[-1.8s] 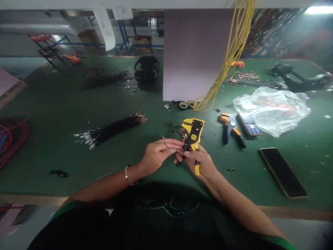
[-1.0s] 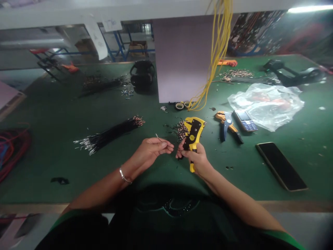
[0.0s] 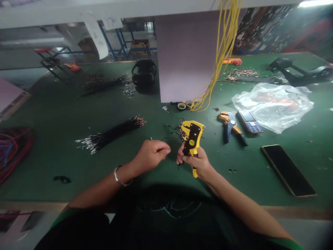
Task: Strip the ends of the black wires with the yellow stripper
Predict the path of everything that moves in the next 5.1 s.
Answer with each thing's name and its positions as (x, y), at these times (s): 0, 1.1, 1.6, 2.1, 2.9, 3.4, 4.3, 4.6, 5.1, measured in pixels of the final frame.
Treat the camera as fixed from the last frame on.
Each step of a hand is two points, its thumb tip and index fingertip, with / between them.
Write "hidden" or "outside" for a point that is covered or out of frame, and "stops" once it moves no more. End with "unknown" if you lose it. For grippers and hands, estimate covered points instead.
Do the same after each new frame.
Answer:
yellow and black wire stripper: (191, 142) (182, 153) (182, 153) (182, 154) (183, 156) (182, 159) (177, 164) (170, 167) (171, 163)
single black wire: (160, 147) (155, 137) (155, 138) (156, 138) (155, 140) (156, 138) (153, 133) (152, 130) (155, 132)
left hand: (169, 150)/(170, 156) (158, 137)/(158, 140) (158, 137)/(156, 141) (159, 138)/(157, 141) (156, 141)/(157, 143) (159, 138)/(158, 140) (153, 127)/(158, 126) (157, 134)/(160, 135) (159, 136)/(161, 139)
right hand: (182, 158)/(183, 152) (182, 176)/(173, 162) (182, 176)/(172, 162) (183, 177)/(173, 162) (179, 174)/(177, 168) (177, 175)/(179, 171) (174, 178)/(174, 173) (175, 182)/(174, 179) (176, 177)/(176, 173)

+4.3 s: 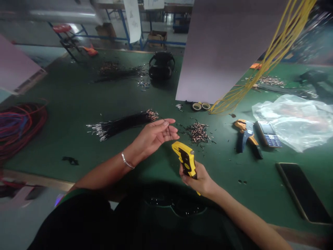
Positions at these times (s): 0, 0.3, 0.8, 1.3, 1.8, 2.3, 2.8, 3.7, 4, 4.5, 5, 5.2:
yellow and black wire stripper: (187, 165) (179, 166) (180, 162) (177, 165) (188, 161) (191, 160) (189, 161) (192, 158) (251, 158) (202, 157) (180, 167) (179, 170)
single black wire: (169, 129) (169, 126) (172, 128) (172, 130) (172, 131) (173, 132) (171, 131) (174, 132) (161, 121) (162, 120) (162, 121) (165, 123)
left hand: (170, 123)/(175, 122) (173, 131)/(176, 132) (175, 133)/(177, 136) (176, 134)/(177, 137) (176, 135)/(176, 138) (175, 135)/(177, 138) (176, 135)/(177, 138) (177, 135)/(178, 138) (169, 127)/(171, 129) (167, 123)/(168, 126) (165, 124)/(169, 127) (166, 126)/(171, 129)
right hand: (183, 179)/(184, 174) (182, 182)/(182, 179) (184, 178)/(185, 174) (185, 181)/(186, 175) (192, 186)/(186, 175) (194, 185)/(188, 174) (191, 186)/(185, 173) (195, 188)/(187, 171) (224, 185)/(221, 168) (200, 174)/(195, 162) (188, 173)/(183, 160) (187, 174)/(182, 162)

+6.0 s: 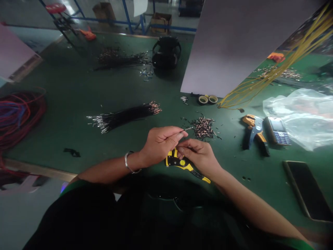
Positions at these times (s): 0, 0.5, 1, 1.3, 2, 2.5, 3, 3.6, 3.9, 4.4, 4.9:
single black wire: (182, 132) (180, 132) (184, 137) (175, 121) (178, 124) (185, 142) (185, 143) (181, 134) (171, 130) (185, 145) (185, 144)
left hand: (181, 134)/(187, 137) (182, 135)/(188, 137) (189, 141)/(193, 146) (179, 124)/(183, 127) (182, 128)/(184, 133) (190, 146)/(189, 151) (191, 147)/(188, 151) (186, 137)/(187, 139) (168, 118)/(171, 107) (187, 147)/(188, 151) (188, 146)/(187, 148)
right hand: (178, 149)/(179, 152) (182, 151)/(182, 153) (190, 151)/(189, 156) (188, 150)/(187, 153) (194, 148)/(194, 150) (193, 148)/(194, 156) (189, 146)/(195, 154) (198, 147)/(198, 151) (197, 146)/(196, 150) (193, 149)/(193, 151) (195, 145)/(194, 147)

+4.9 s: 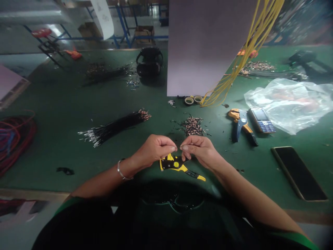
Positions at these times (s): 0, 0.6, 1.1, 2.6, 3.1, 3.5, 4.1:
yellow and black wire stripper: (176, 165) (176, 165) (195, 152) (195, 162) (197, 168) (194, 168) (196, 172)
single black wire: (174, 147) (169, 141) (162, 130) (171, 146) (173, 150) (171, 151) (172, 157)
left hand: (176, 149)/(176, 151) (171, 142)/(173, 143) (162, 131)/(164, 132) (173, 148)/(173, 153) (172, 152)/(174, 156) (171, 153)/(173, 158) (172, 160)/(173, 162)
right hand: (183, 147)/(183, 149) (182, 170)/(180, 163) (201, 161)/(190, 155) (197, 178)/(183, 164) (192, 182)/(184, 171) (192, 182)/(185, 174) (201, 194)/(187, 184)

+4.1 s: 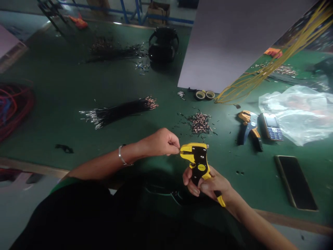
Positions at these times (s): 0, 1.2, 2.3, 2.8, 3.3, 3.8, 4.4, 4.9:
yellow and black wire stripper: (201, 167) (200, 169) (200, 166) (199, 166) (199, 166) (199, 160) (199, 155) (198, 149)
single black wire: (177, 149) (178, 152) (178, 148) (176, 148) (176, 147) (175, 142) (176, 135) (174, 133)
left hand: (177, 152)/(178, 155) (179, 155)/(179, 157) (180, 152)/(178, 153) (178, 151)/(178, 152) (178, 150)/(178, 151) (176, 144)/(178, 147) (177, 137)/(178, 138) (176, 134)/(177, 137)
right hand: (204, 189)/(190, 178) (202, 190)/(183, 168) (196, 185)/(183, 168) (195, 185)/(184, 171) (192, 182)/(186, 175) (190, 175)/(188, 170) (193, 167)/(192, 163) (194, 165)/(193, 159)

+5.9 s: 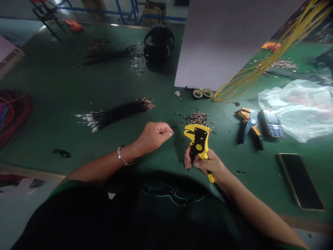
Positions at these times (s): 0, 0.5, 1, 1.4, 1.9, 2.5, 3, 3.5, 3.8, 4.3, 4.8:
yellow and black wire stripper: (199, 147) (196, 151) (198, 147) (198, 146) (183, 155) stops
single black wire: (168, 132) (171, 135) (168, 134) (160, 127) (158, 128) (167, 136) (171, 140) (186, 158) (187, 160) (188, 160) (185, 153)
left hand: (172, 134)/(172, 138) (174, 137)/(176, 139) (172, 134)/(175, 137) (172, 135)/(176, 138) (171, 139)/(180, 137) (178, 149)/(185, 148) (180, 153)/(182, 157) (182, 162)/(183, 167) (183, 165)/(183, 171) (182, 166)/(186, 169) (181, 152)/(185, 154)
right hand: (195, 166)/(189, 154) (194, 171)/(186, 159) (194, 163)/(189, 153) (193, 159)/(189, 148) (186, 162)/(187, 153) (192, 152)/(188, 149) (193, 155)/(188, 156) (196, 158)/(193, 161) (195, 160)/(194, 164) (196, 161)/(195, 164) (195, 158)/(195, 160)

